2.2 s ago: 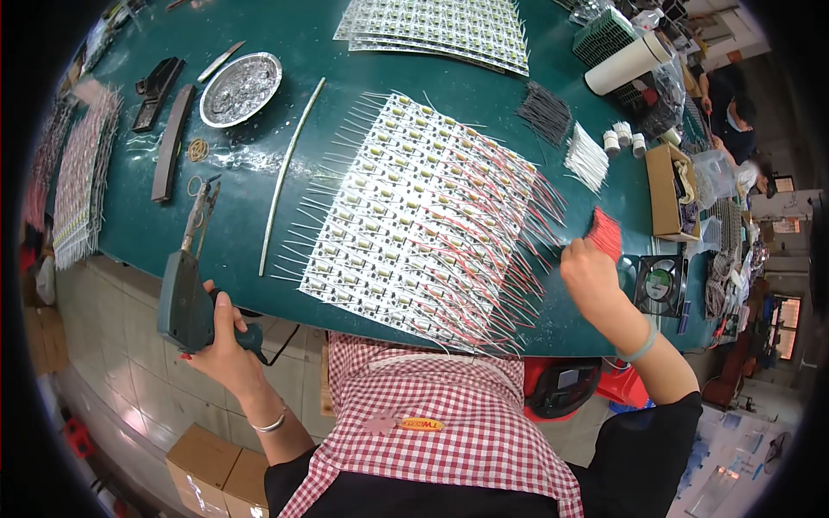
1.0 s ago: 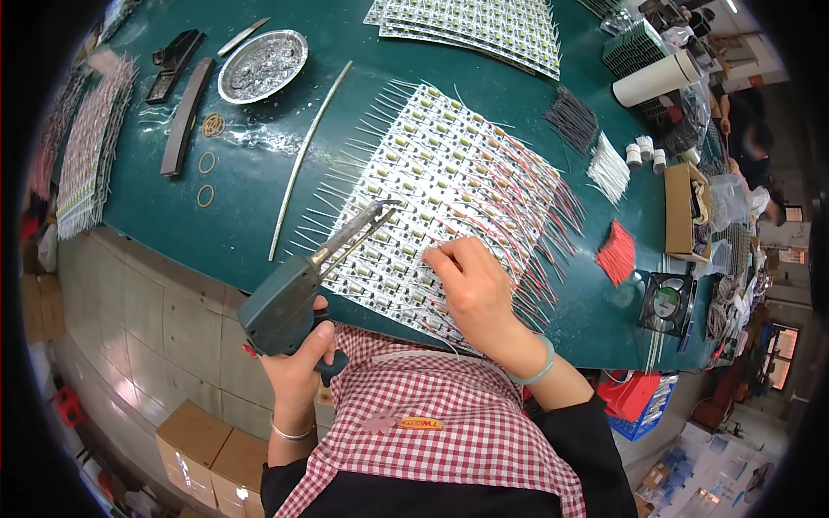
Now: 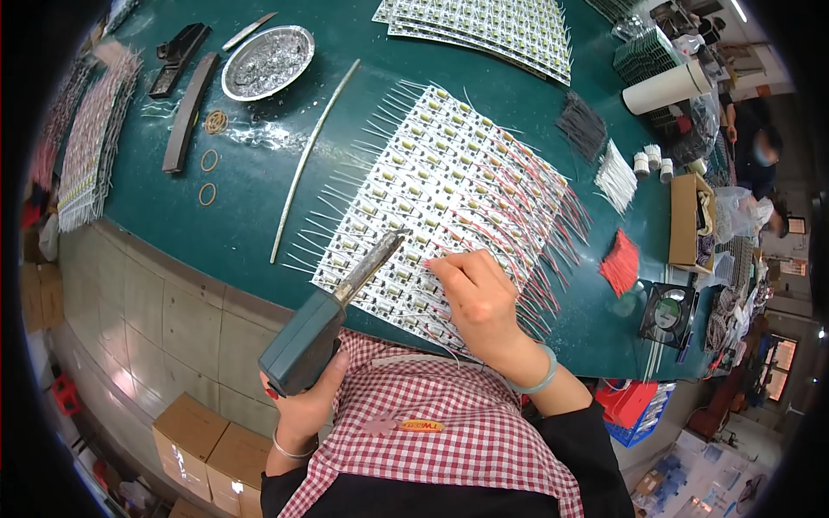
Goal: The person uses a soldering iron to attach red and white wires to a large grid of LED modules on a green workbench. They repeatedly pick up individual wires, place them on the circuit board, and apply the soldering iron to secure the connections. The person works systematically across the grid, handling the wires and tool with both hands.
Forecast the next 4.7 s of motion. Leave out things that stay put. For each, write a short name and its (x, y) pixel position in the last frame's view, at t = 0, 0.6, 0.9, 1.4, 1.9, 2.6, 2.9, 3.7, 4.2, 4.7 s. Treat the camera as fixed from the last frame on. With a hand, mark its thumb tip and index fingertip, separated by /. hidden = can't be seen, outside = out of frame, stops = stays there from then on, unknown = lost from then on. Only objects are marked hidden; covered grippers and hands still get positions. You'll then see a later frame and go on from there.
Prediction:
dark green soldering gun: (317, 324) (343, 337) (349, 335) (334, 344) (331, 344) (333, 352) (334, 353) stops
small bunch of red wires: (430, 262) (427, 261) (427, 261) (427, 261) (441, 277) (419, 277) stops
left hand: (338, 359)/(318, 327) (355, 367)/(347, 351) (357, 365)/(350, 351) (350, 372)/(342, 354) (349, 374)/(340, 354) (347, 377)/(338, 359) stops
right hand: (451, 281)/(437, 263) (448, 286)/(435, 262) (445, 284)/(436, 260) (446, 285)/(435, 262) (463, 298)/(452, 274) (441, 299)/(427, 276) (441, 299)/(428, 277) (437, 295)/(425, 281) (429, 302)/(424, 278) (435, 297)/(422, 279)

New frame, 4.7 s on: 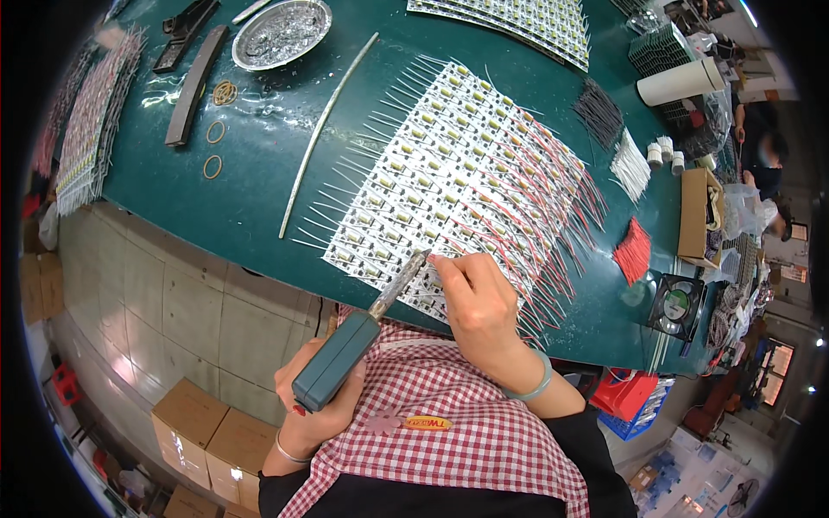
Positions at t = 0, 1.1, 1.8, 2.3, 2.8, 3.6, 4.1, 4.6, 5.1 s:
dark green soldering gun: (348, 341) (346, 340) (325, 350) (346, 355) (350, 352) (335, 358) (337, 366) stops
small bunch of red wires: (434, 258) (435, 257) (444, 277) (428, 273) (427, 272) (433, 280) (418, 288) hidden hidden
left hand: (356, 364)/(348, 346) (356, 365)/(347, 342) (343, 374)/(331, 355) (352, 376)/(343, 362) (355, 374)/(346, 366) (349, 380)/(340, 363) (344, 385)/(335, 373) stops
right hand: (452, 278)/(440, 259) (448, 282)/(440, 257) (461, 296)/(454, 281) (441, 287)/(434, 275) (445, 290)/(433, 274) (446, 297)/(438, 285) (430, 300)/(425, 291) unknown

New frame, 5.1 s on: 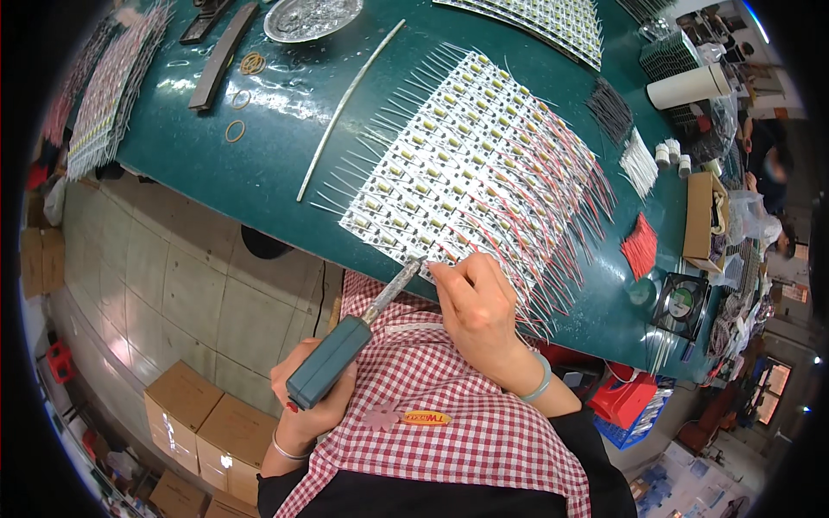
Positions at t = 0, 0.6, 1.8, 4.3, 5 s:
dark green soldering gun: (341, 343) (320, 346) (187, 101) hidden (135, 167)
small bunch of red wires: hidden (431, 264) (638, 254) hidden hidden
small bunch of white wires: hidden hidden hidden (640, 156) (550, 129)
left hand: (348, 362)/(342, 350) (337, 369)/(329, 352) (163, 99)/(177, 112) unknown

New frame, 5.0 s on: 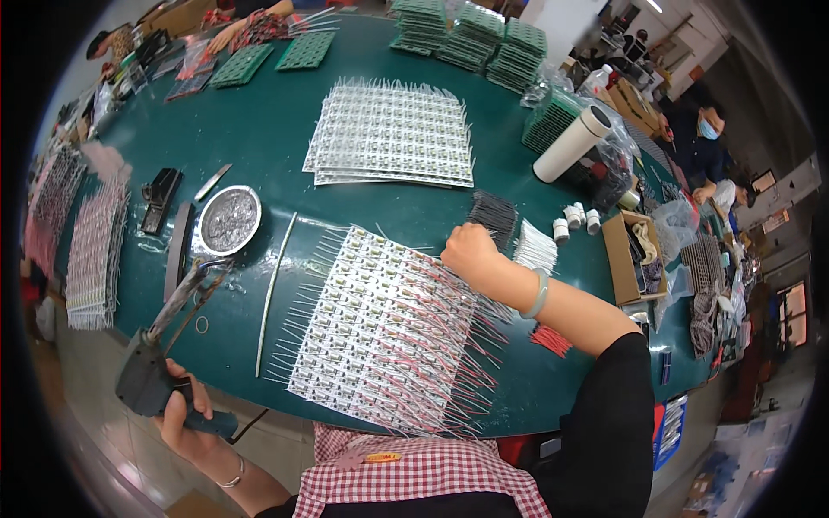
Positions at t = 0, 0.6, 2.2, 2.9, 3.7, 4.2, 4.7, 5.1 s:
dark green soldering gun: (153, 363) (212, 316) (364, 297) (358, 296) (316, 310) (341, 317) (357, 316) (350, 317)
small bunch of white wires: (444, 256) (425, 247) (412, 255) (411, 255) (419, 264) (409, 267) stops
left hand: (175, 397)/(165, 358) (236, 354)/(218, 307) (373, 320)/(364, 313) (370, 318)/(360, 312) (339, 337)/(322, 308) (359, 343)/(347, 328) (365, 336)/(357, 332) (363, 338)/(356, 328)
right hand: (470, 264)/(465, 258) (444, 256)/(436, 247) (428, 275)/(416, 256) (427, 274)/(416, 257) (439, 281)/(430, 260) (424, 289)/(414, 266) stops

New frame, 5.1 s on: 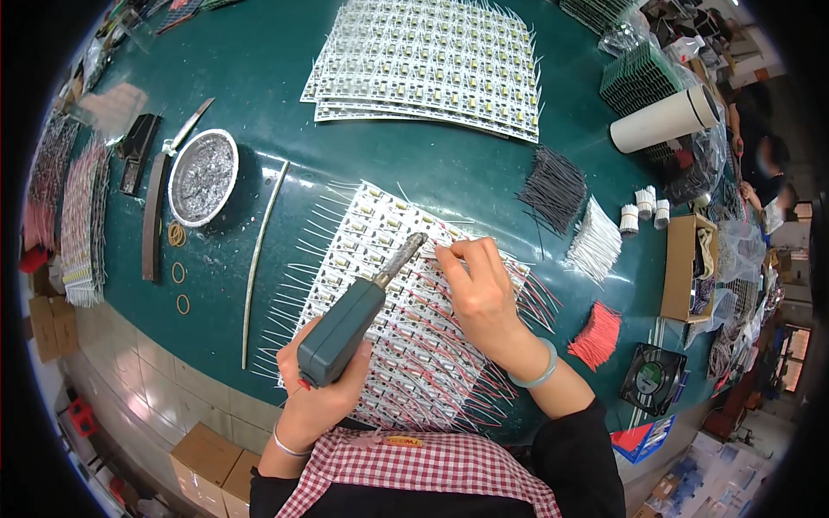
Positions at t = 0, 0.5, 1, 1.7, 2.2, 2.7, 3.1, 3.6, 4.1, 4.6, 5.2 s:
dark green soldering gun: (351, 316) (333, 316) (333, 327) (351, 327) (343, 330) (314, 330) (134, 298) (185, 324) (314, 349) (340, 347) (311, 353)
small bunch of white wires: (437, 245) (439, 252) (429, 264) (428, 263) (429, 262) (430, 263) (429, 265) (471, 301) (419, 278) stops
left hand: (366, 346)/(357, 331) (356, 353)/(343, 333) (352, 364)/(342, 347) (357, 357)/(347, 349) (354, 361)/(344, 343) (318, 356)/(292, 338) (160, 311)/(150, 295) (223, 342)/(193, 311) (337, 385)/(321, 364) (349, 375)/(342, 360) (335, 383)/(324, 371)
right hand: (452, 276)/(445, 249) (459, 273)/(453, 252) (449, 285)/(438, 264) (447, 287)/(437, 265) (449, 288)/(438, 264) (446, 288)/(437, 265) (444, 289)/(435, 266) (494, 315)/(487, 302) (434, 296)/(425, 281) stops

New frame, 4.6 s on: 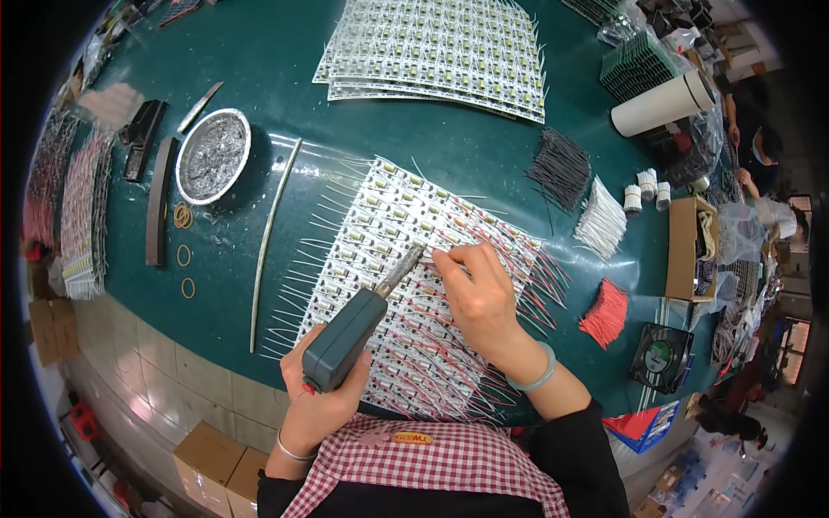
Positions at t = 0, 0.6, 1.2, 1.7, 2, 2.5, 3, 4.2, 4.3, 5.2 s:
dark green soldering gun: (355, 324) (323, 333) (317, 330) (335, 345) (345, 342) (346, 336) (321, 335) (330, 334) (335, 333) (171, 364)
small bunch of white wires: (434, 251) (436, 251) (471, 286) (427, 270) stops
left hand: (364, 353)/(356, 337) (348, 364)/(337, 352) (341, 360)/(326, 343) (353, 374)/(340, 356) (357, 371)/(348, 356) (353, 363)/(344, 353) (338, 369)/(326, 350) (344, 364)/(325, 352) (349, 363)/(334, 348) (205, 363)/(183, 349)
right hand: (452, 278)/(442, 253) (451, 277)/(443, 253) (504, 310)/(491, 284) (448, 296)/(437, 269) stops

